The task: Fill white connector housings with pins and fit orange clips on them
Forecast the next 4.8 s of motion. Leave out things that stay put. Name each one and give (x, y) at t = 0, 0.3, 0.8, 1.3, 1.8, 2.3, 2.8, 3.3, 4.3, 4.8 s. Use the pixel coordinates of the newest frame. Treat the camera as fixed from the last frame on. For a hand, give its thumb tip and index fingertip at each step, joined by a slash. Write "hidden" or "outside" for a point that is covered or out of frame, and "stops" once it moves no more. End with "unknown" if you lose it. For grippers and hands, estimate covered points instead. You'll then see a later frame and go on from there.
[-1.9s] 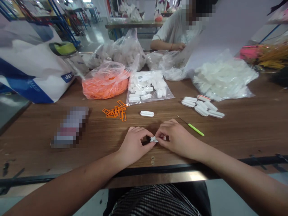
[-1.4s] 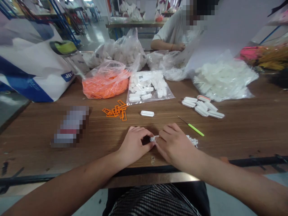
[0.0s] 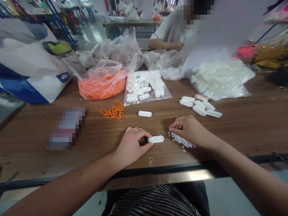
right hand: (172, 128)/(171, 133) (174, 128)/(175, 135) (156, 137)/(158, 141) (156, 142)/(155, 142) (157, 141)/(156, 144) (175, 130)/(175, 135) (171, 130)/(174, 136) (171, 127)/(168, 131) (157, 137)/(158, 140) (171, 127)/(172, 133)

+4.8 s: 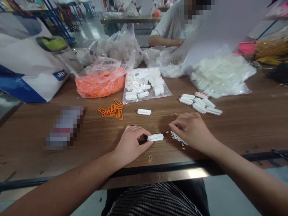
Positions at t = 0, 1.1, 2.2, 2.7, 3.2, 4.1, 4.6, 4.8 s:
right hand: (170, 125)/(172, 132) (160, 136)/(162, 140) (157, 136)/(158, 139) (157, 135)/(159, 139) (161, 141)/(155, 140) (173, 127)/(172, 132) stops

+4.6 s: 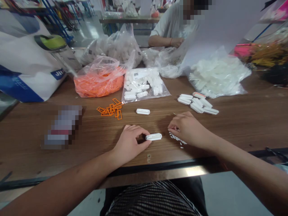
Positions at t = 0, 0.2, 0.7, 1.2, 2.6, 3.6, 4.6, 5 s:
right hand: (171, 128)/(172, 133) (170, 127)/(171, 132) (155, 134)/(157, 138) (156, 134)/(157, 138) (172, 125)/(175, 131) (173, 125)/(173, 129) (171, 127)/(173, 132) (158, 134)/(160, 139)

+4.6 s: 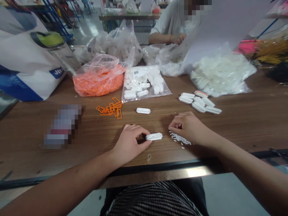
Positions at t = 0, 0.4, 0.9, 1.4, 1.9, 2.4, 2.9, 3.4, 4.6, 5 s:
right hand: (171, 126)/(174, 131) (159, 134)/(161, 139) (158, 136)/(159, 140) (161, 137)/(160, 140) (173, 130)/(174, 135) (173, 127)/(171, 132) (175, 123)/(175, 127) (172, 128)/(174, 131) (162, 138)/(158, 138) (175, 129)/(170, 129)

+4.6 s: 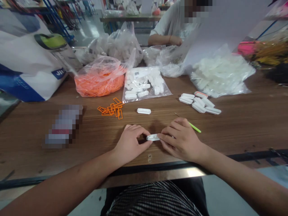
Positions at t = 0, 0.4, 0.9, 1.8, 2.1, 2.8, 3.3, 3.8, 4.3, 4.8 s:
right hand: (163, 138)/(159, 138) (175, 129)/(170, 129) (185, 129)/(183, 133) (162, 134)/(161, 136) (159, 137)/(161, 140) (193, 135)/(194, 140) (192, 134)/(193, 137) (163, 135)/(163, 137) (161, 135)/(163, 139) (180, 122)/(176, 124)

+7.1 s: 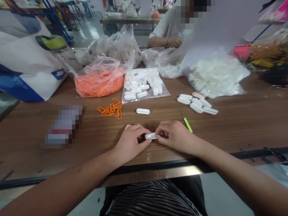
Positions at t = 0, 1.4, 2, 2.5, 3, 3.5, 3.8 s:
right hand: (159, 136)/(157, 138) (178, 130)/(178, 134) (164, 134)/(164, 138) (159, 136)/(159, 139) stops

